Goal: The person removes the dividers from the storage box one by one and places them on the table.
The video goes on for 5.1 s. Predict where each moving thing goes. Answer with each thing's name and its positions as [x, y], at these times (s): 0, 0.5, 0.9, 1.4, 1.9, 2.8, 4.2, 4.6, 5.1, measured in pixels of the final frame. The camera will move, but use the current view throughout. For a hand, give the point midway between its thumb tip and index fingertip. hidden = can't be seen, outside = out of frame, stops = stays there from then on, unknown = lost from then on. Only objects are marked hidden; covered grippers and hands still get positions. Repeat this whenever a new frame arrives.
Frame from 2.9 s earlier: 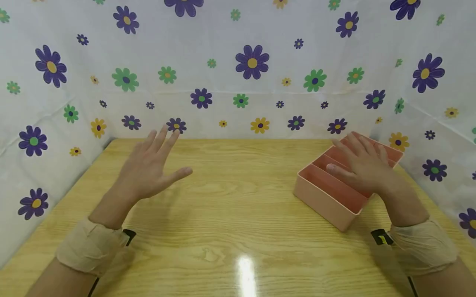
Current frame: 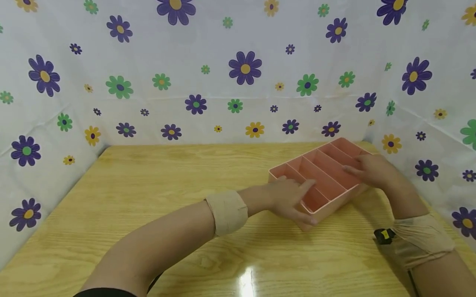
pink storage box: [321, 181] [306, 183] [281, 183] [252, 186] [232, 184] stops
pink divider panel: [343, 155] [330, 160] [309, 169] [282, 174] [265, 173] [267, 175] [268, 174] [269, 168] [286, 132]
pink divider panel: [335, 167] [318, 171] [292, 173] [262, 176] [244, 174] stops
pink divider panel: [322, 176] [300, 178] [269, 177] [239, 178] [220, 175] stops
pink divider panel: [305, 182] [280, 184] [247, 179] [216, 178] [199, 177] stops
left hand: [304, 198] [277, 200] [245, 194] [215, 184] [199, 179] [179, 177] stops
right hand: [332, 165] [319, 175] [303, 179] [279, 184] [262, 185] [262, 186] [263, 181] [268, 171] [288, 140]

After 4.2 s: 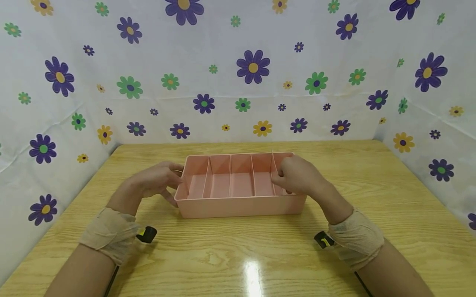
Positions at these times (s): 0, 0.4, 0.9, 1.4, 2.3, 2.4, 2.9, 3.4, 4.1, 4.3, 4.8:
pink divider panel: [276, 173] [278, 167] [295, 130] [327, 142] [317, 164] [319, 164] [314, 157] [314, 150] stops
right hand: [271, 179] [276, 170] [296, 138] [327, 146] [302, 172] [300, 175] [297, 167] [295, 159] [294, 153] [292, 145] [266, 141]

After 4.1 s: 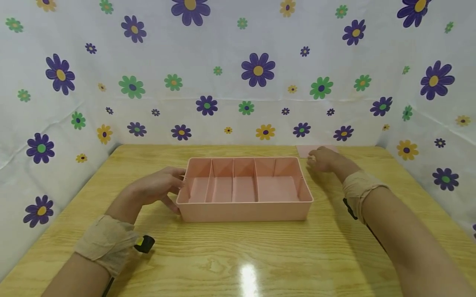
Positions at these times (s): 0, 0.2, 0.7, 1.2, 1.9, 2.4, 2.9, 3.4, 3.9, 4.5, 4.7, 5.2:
pink divider panel: [256, 180] [256, 180] [256, 180] [256, 180] [256, 179] [257, 179] [257, 177] [258, 165] [277, 144] [341, 131] [354, 137] [364, 155]
right hand: [296, 157] [295, 149] [270, 145] [248, 174] [247, 191] [247, 188] [247, 184] [248, 170] [266, 143] [329, 134] [342, 138] [355, 151]

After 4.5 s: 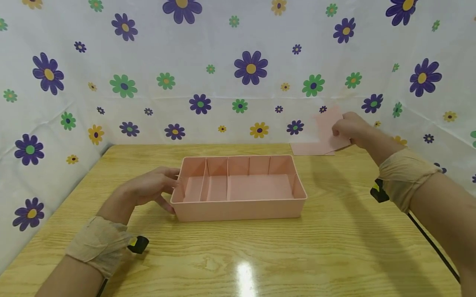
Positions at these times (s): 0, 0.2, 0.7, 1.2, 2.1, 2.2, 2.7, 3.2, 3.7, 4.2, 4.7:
pink divider panel: [333, 129] [345, 135] [356, 152] [351, 154] [346, 154] stops
right hand: [322, 132] [334, 135] [348, 148] [346, 156] [342, 159] [342, 159] [341, 154] [302, 126] [242, 133] [215, 175] [218, 183]

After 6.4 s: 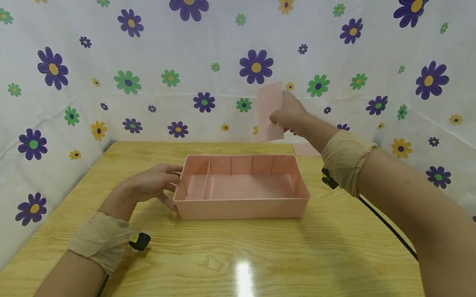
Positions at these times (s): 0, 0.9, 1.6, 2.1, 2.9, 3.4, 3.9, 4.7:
pink divider panel: [270, 112] [286, 142] [285, 154] stops
right hand: [266, 113] [281, 145] [283, 158] [283, 159] [288, 146] [268, 124] [207, 161] [190, 188]

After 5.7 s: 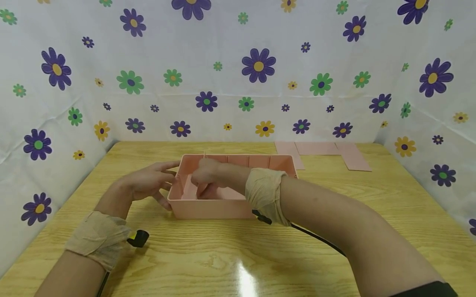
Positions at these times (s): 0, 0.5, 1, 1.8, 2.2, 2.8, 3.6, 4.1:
pink divider panel: [202, 173] [201, 167] [203, 144] [280, 106] [319, 128] [323, 164] stops
right hand: [192, 180] [189, 173] [198, 148] [269, 110] [302, 128] [312, 162] [309, 168] [307, 167]

